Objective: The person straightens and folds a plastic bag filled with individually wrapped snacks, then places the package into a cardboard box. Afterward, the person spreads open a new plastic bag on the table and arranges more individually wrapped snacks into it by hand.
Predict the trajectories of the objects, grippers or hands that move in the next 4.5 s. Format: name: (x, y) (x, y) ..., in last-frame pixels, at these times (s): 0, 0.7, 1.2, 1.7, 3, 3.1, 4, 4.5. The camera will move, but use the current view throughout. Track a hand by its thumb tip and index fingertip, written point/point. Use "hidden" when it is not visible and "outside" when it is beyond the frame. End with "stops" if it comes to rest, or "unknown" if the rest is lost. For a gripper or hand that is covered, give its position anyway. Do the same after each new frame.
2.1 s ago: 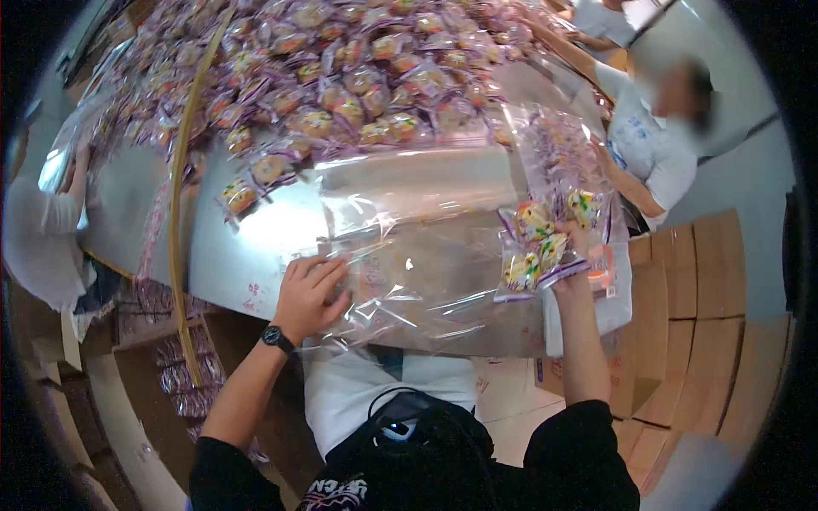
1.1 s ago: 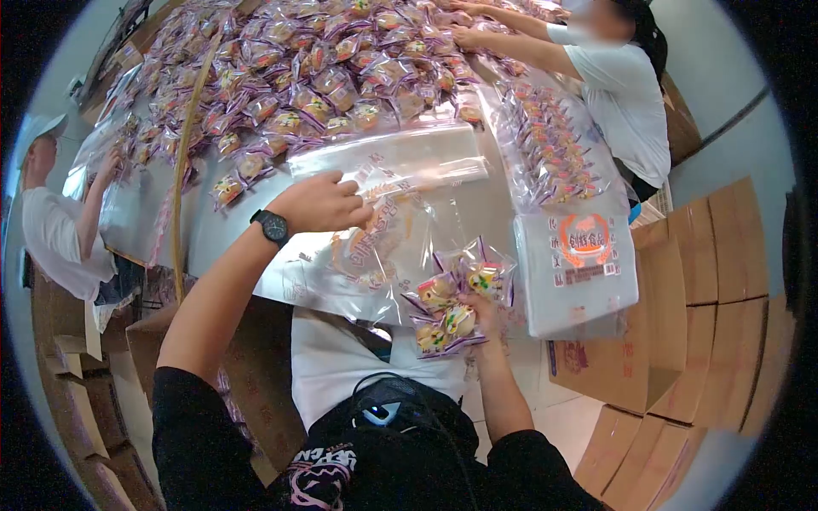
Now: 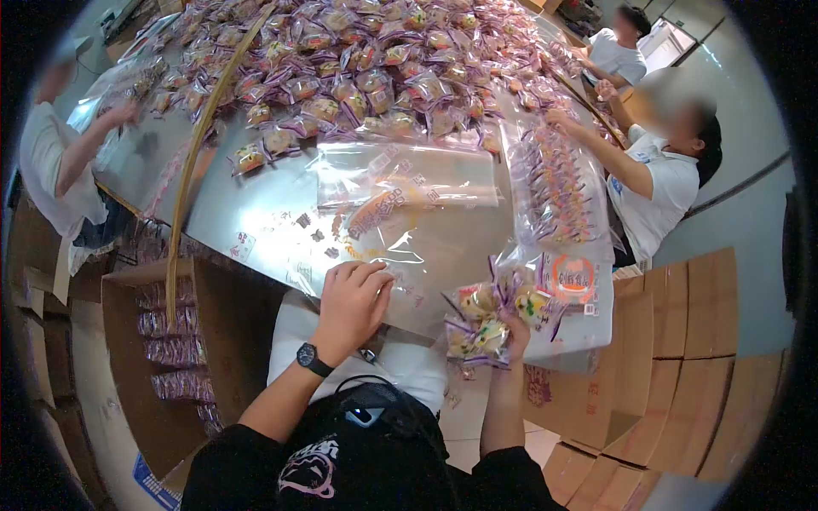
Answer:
clear printed plastic bag: (390, 230) (379, 235) (380, 245) (388, 248) (400, 224) (409, 217) (401, 236) (397, 248)
bunch of purple-edged wrapped snacks: (496, 314) (492, 294) (493, 303) (382, 326) (395, 266) (395, 263) (380, 333) (350, 348)
left hand: (389, 293)/(388, 275) (387, 319)/(383, 306) (370, 303)/(367, 297) (346, 266)/(343, 255) (331, 234)/(319, 229) (330, 230)/(325, 237) (339, 281)/(344, 265) (336, 266)/(339, 257)
right hand: (501, 316)/(498, 292) (482, 307)/(489, 285) (496, 312)/(502, 286) (406, 331)/(373, 293) (396, 274)/(407, 235) (398, 270)/(408, 230) (401, 339)/(387, 297) (370, 354)/(344, 311)

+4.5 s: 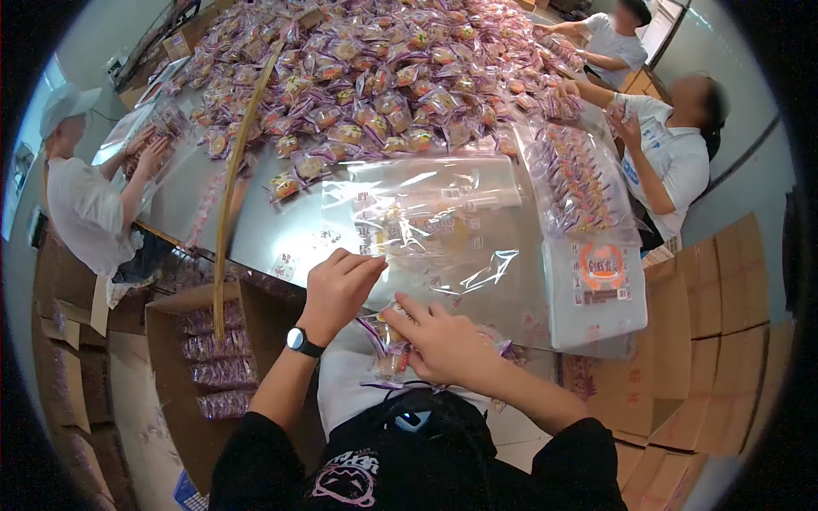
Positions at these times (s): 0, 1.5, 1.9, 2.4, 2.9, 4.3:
clear printed plastic bag: (432, 249) (436, 266) (426, 272) (411, 274) (404, 277) (413, 267)
bunch of purple-edged wrapped snacks: (396, 345) (403, 271) (422, 257) (393, 242) (397, 252) (390, 237)
left hand: (378, 271)/(380, 262) (365, 304)/(363, 285) (346, 323)/(349, 321) (403, 377)/(404, 369) (409, 313)/(400, 300) (394, 282)/(355, 248)
right hand: (415, 350)/(389, 311) (413, 277)/(416, 233) (432, 244)/(452, 214) (403, 250)/(401, 211) (391, 259)/(373, 231) (442, 253)/(470, 225)

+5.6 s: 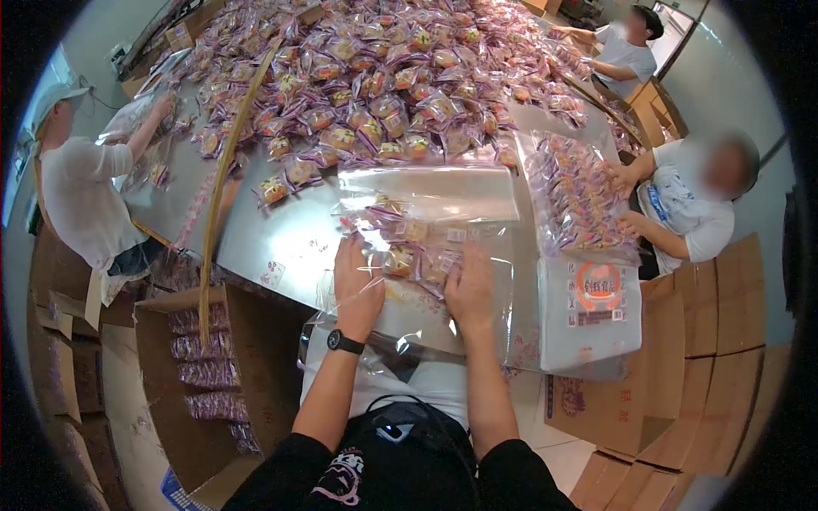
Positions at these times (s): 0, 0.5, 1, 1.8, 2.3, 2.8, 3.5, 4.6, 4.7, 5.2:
left hand: (371, 259)/(362, 238) (383, 323)/(372, 295) (354, 318)/(323, 282) (324, 325)/(320, 325) (309, 315)/(297, 320) (411, 400)/(404, 391) (403, 299)/(388, 278) (382, 261)/(373, 246) (388, 267)/(375, 250) (396, 284)/(373, 249)
right hand: (456, 270)/(469, 242) (451, 271)/(461, 249) (450, 270)/(462, 248) (452, 271)/(462, 251) (452, 271)/(462, 249) (452, 271)/(463, 250) (453, 273)/(464, 249) (469, 251)/(494, 224) (464, 258)/(483, 229) (457, 264)/(468, 237)

